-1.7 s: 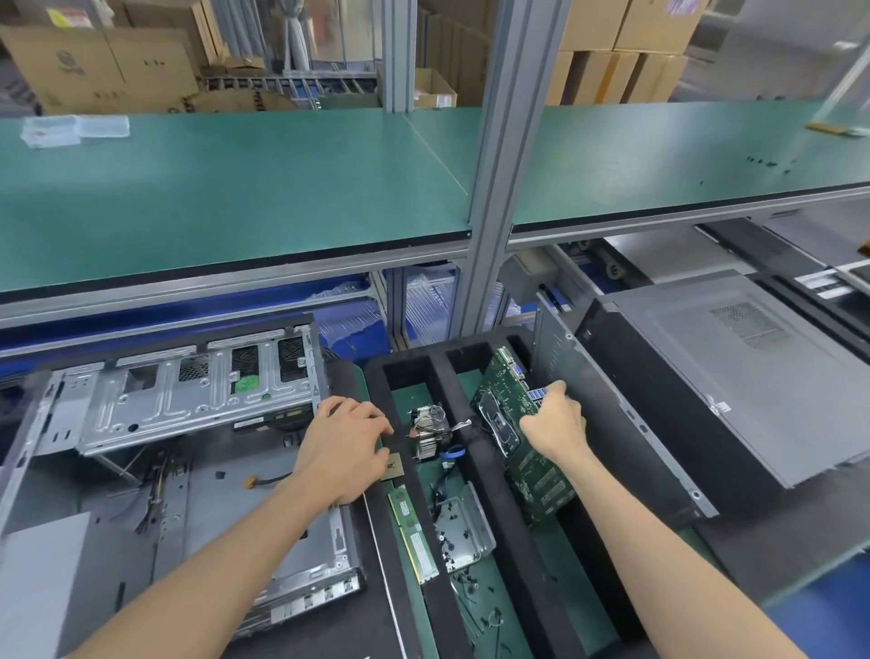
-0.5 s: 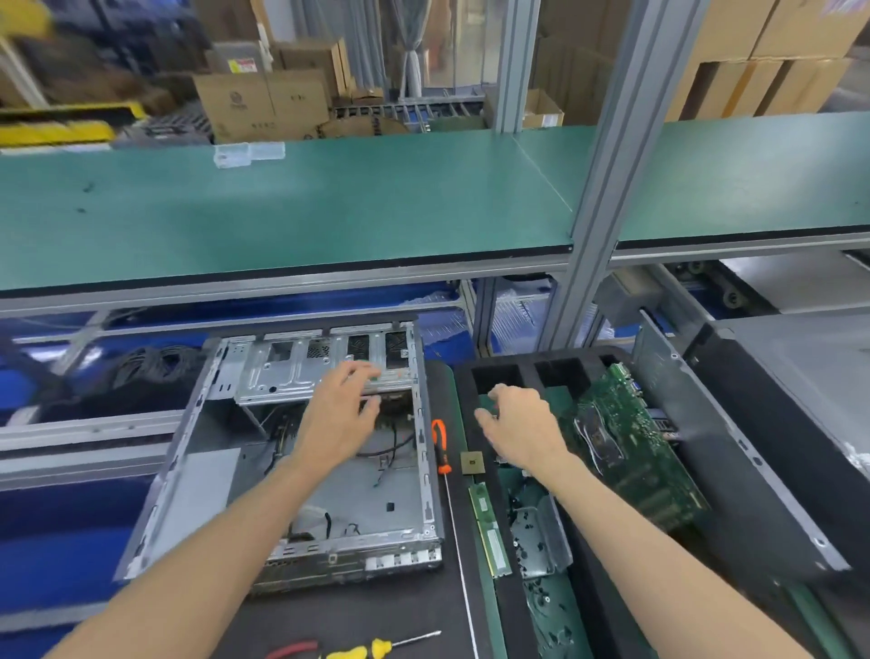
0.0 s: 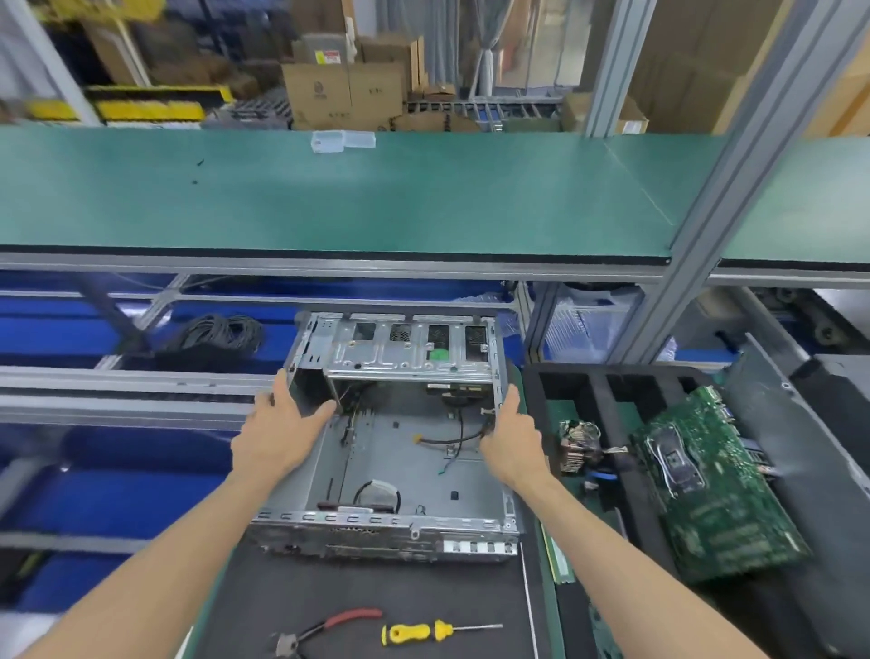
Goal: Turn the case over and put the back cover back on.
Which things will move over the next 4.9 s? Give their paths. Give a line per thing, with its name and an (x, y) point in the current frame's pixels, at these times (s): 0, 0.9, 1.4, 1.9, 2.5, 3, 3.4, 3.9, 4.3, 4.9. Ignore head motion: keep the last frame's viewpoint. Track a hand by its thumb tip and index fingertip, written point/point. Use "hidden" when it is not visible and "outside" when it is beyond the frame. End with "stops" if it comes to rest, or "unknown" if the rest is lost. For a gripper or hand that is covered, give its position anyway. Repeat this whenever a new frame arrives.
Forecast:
small yellow screwdriver: (435, 630) (435, 630) (476, 624) (466, 570) (475, 560) (369, 580) (325, 616) (346, 623) outside outside
long orange-handled screwdriver: (525, 577) (525, 577) (525, 543) (539, 524) (552, 500) (359, 545) (299, 639) (304, 651) outside outside
red-handled cutting pliers: (319, 633) (319, 633) (319, 633) (319, 633) (319, 633) (319, 633) (343, 643) (355, 604) outside outside
left hand: (332, 399)/(278, 370) (399, 455)/(392, 423) (476, 638)/(464, 605) (465, 595)/(459, 611) (515, 571)/(524, 602) (380, 528)/(406, 560) outside outside/(340, 634) outside outside
right hand: (492, 435)/(519, 382) (535, 460)/(528, 483) (524, 577)/(533, 574) (547, 576)/(543, 591) (557, 598)/(551, 631) (401, 655)/outside outside outside outside outside

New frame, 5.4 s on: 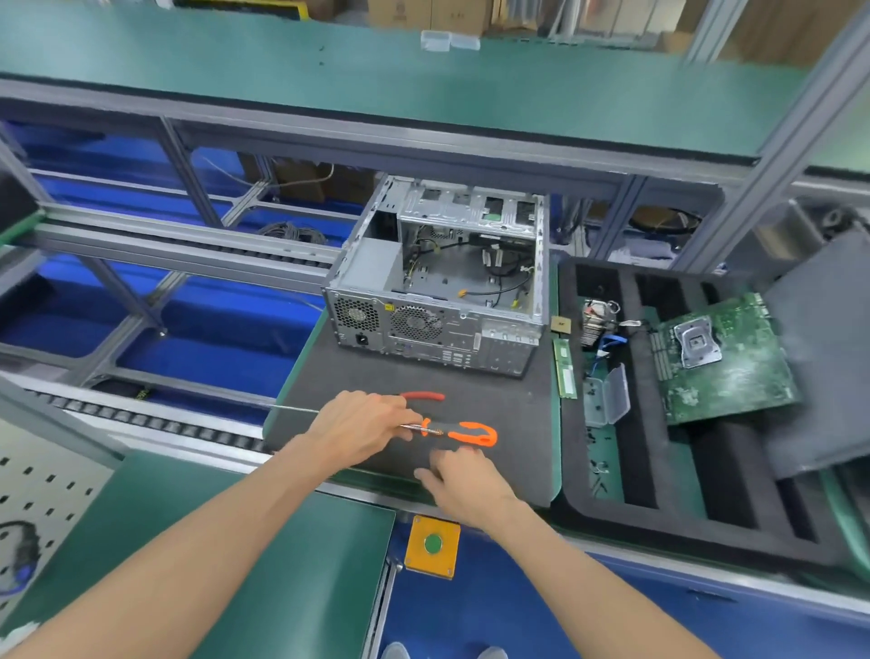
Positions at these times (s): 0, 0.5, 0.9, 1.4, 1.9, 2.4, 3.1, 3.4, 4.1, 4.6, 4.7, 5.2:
small yellow screwdriver: hidden hidden hidden hidden hidden (557, 357) (419, 322) (395, 309) (406, 290) (411, 328) (410, 346) (413, 416)
long orange-handled screwdriver: (394, 423) (448, 359) (512, 308) (612, 274) (720, 352) (616, 375) (465, 339) (439, 321) (450, 300) (456, 332) (449, 346) (447, 414)
red-handled cutting pliers: (413, 399) (486, 325) (570, 267) (683, 217) (793, 305) (680, 338) (504, 297) (474, 283) (480, 258) (494, 285) (495, 294) (482, 376)
closed dark grey computer case: outside outside outside outside outside (654, 308) (504, 277) (476, 270) (475, 258) (476, 271) stops
left hand: (412, 424)/(418, 422) (472, 360)/(475, 357) (536, 317)/(540, 307) (630, 281)/(637, 273) (714, 346)/(731, 346) (620, 413)/(624, 375) (478, 364)/(499, 308) (454, 348)/(476, 294) (464, 326)/(483, 275) (436, 357)/(474, 311) (434, 368)/(475, 322) (448, 429)/(460, 412)
right hand: (417, 466)/(436, 475) (488, 372)/(478, 365) (552, 321)/(553, 312) (641, 298)/(651, 273) (760, 368)/(754, 342) (671, 405)/(683, 351) (543, 374)/(547, 314) (508, 356)/(519, 302) (510, 326)/(520, 284) (527, 363)/(531, 334) (529, 378)/(526, 355) (494, 435)/(508, 414)

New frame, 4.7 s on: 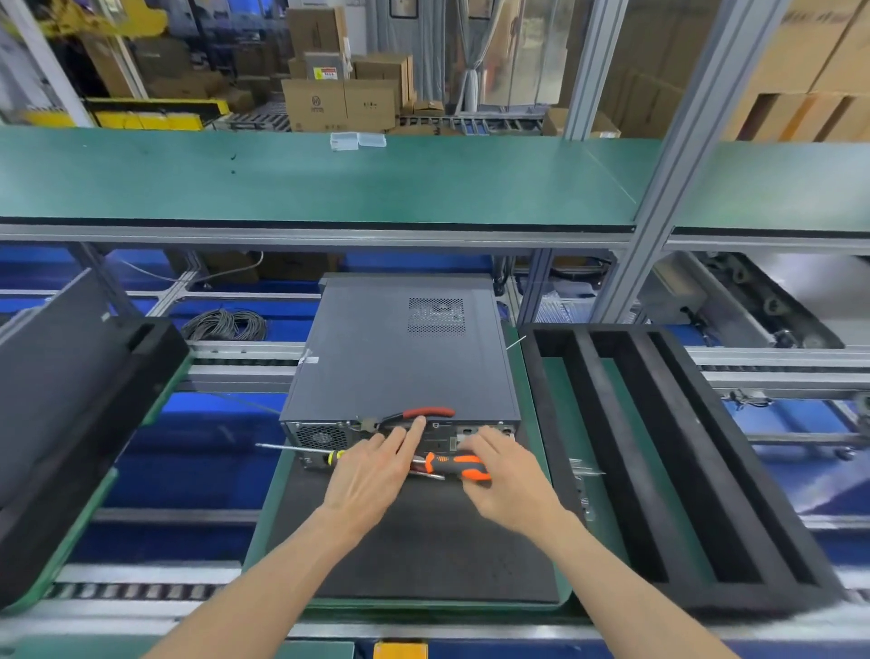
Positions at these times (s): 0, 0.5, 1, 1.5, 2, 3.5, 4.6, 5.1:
small yellow screwdriver: (343, 461) (358, 531) (418, 549) (422, 550) (414, 539) (508, 492) (507, 473) (508, 474)
long orange-handled screwdriver: (381, 458) (394, 525) (409, 517) (429, 504) (423, 510) (414, 513) stops
red-handled cutting pliers: (409, 417) (414, 495) (407, 499) stops
left hand: (371, 479)/(407, 423) (398, 538)/(407, 515) (422, 554)/(412, 512) (425, 538)/(408, 525) (404, 539)/(403, 544) (501, 444)/(512, 441) stops
right hand: (466, 476)/(460, 452) (445, 539)/(457, 509) (472, 520)/(478, 508) (477, 512)/(475, 493) (464, 510)/(457, 491) (507, 482)/(498, 496) (510, 474)/(497, 492) (495, 471)/(488, 491)

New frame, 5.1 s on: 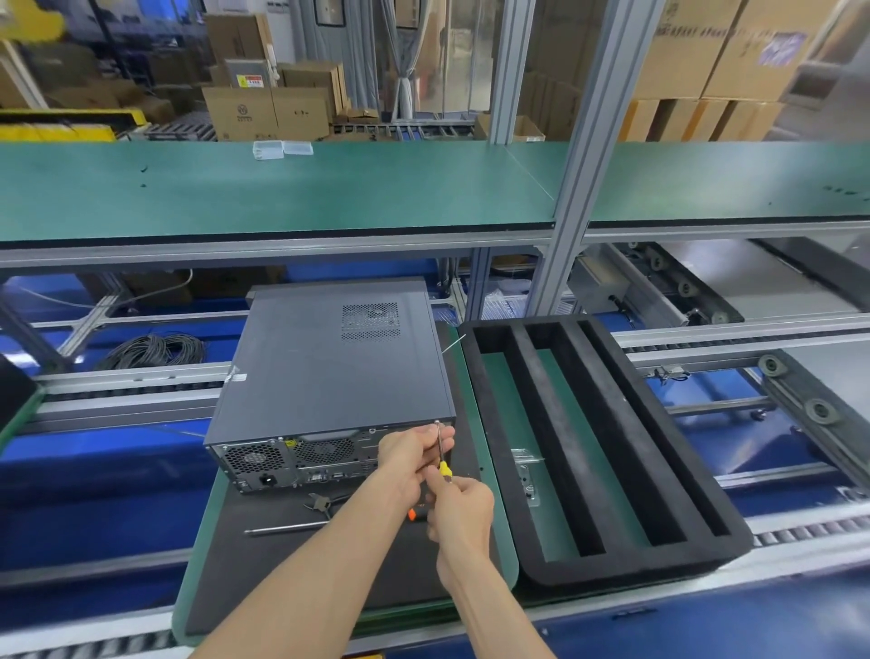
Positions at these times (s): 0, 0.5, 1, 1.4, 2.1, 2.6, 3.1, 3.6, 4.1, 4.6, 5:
small yellow screwdriver: (444, 470) (446, 474) (442, 465) (447, 471) (447, 472) (445, 474) (346, 485) (275, 500) (274, 499) (277, 497) (272, 509)
left hand: (433, 437)/(445, 431) (432, 437)/(443, 431) (433, 435)/(443, 430) (432, 434)/(444, 429) (441, 423)/(446, 427) (437, 430)/(446, 431) (313, 447)/(322, 470) (273, 460)/(288, 469) (272, 458)/(280, 449) stops
right hand: (432, 469)/(426, 489) (452, 466)/(432, 486) (442, 467)/(437, 479) (440, 465)/(440, 477) (450, 459)/(436, 481) (449, 474)/(437, 493) (352, 484)/(347, 503) (282, 500)/(261, 520) (281, 498)/(252, 517) (268, 496)/(255, 512) (277, 493)/(247, 506)

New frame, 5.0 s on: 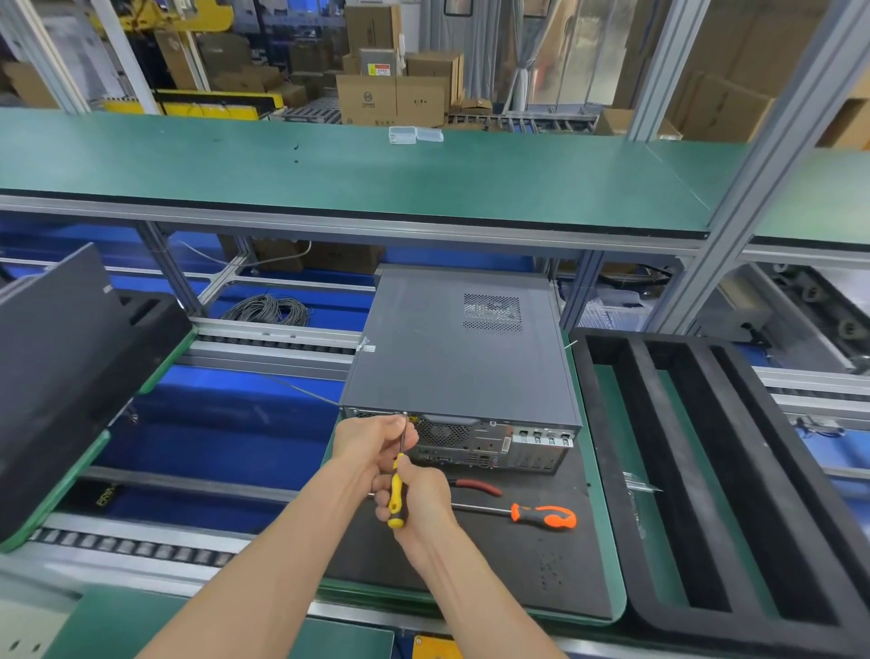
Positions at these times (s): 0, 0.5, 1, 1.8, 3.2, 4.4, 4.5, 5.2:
small yellow screwdriver: (397, 478) (385, 479) (384, 475) (387, 474) (386, 470) (405, 474) (409, 472) (427, 476)
left hand: (400, 424)/(404, 422) (402, 436)/(408, 436) (402, 430)/(407, 422) (402, 424)/(405, 414) (402, 422)/(402, 415) (406, 417)/(414, 417) (408, 418)/(417, 417) (406, 416)/(422, 418)
right hand: (402, 464)/(377, 470) (384, 478)/(367, 485) (370, 475)/(375, 486) (381, 471)/(371, 483) (375, 475)/(365, 475) (393, 478)/(389, 490) (404, 480)/(395, 492) (430, 494)/(421, 504)

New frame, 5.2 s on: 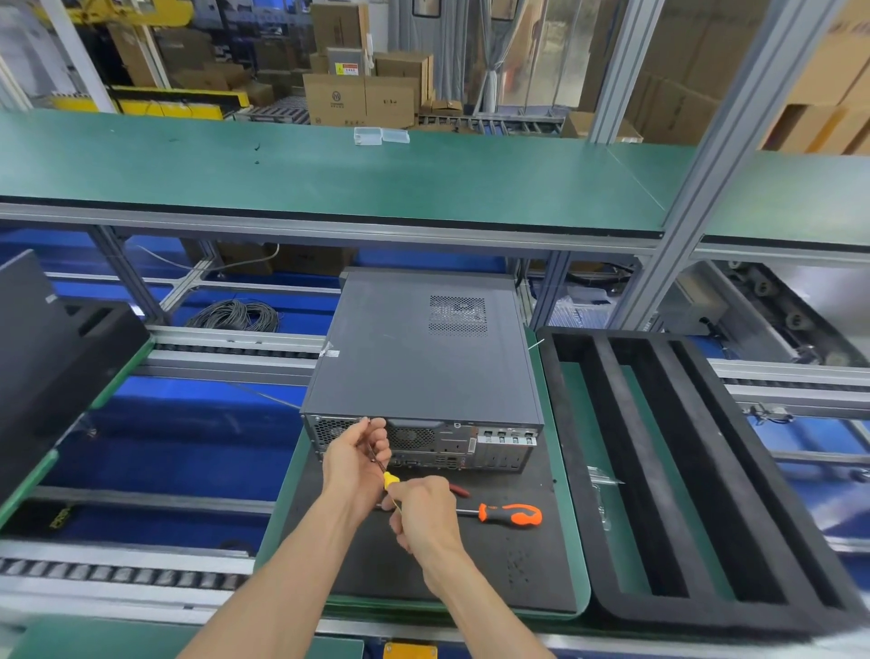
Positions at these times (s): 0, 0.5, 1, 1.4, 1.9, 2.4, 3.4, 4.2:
small yellow screwdriver: (390, 481) (407, 476) (407, 484) (407, 486) (461, 490) (463, 499) hidden hidden
small silver screws: hidden hidden hidden hidden (365, 476) (400, 501) hidden hidden
left hand: (370, 421)/(386, 422) (376, 419)/(378, 420) (366, 427)/(378, 423) (362, 432)/(371, 429) (371, 436)/(380, 443) (416, 461)/(446, 456) (564, 413)/(594, 445) (546, 431)/(575, 455)
right hand: (394, 500)/(384, 510) (412, 494)/(406, 510) (410, 500)/(411, 521) (412, 505)/(413, 523) (474, 495)/(463, 492) (475, 493)/(461, 476) (636, 495)/(613, 502) (619, 467)/(600, 470)

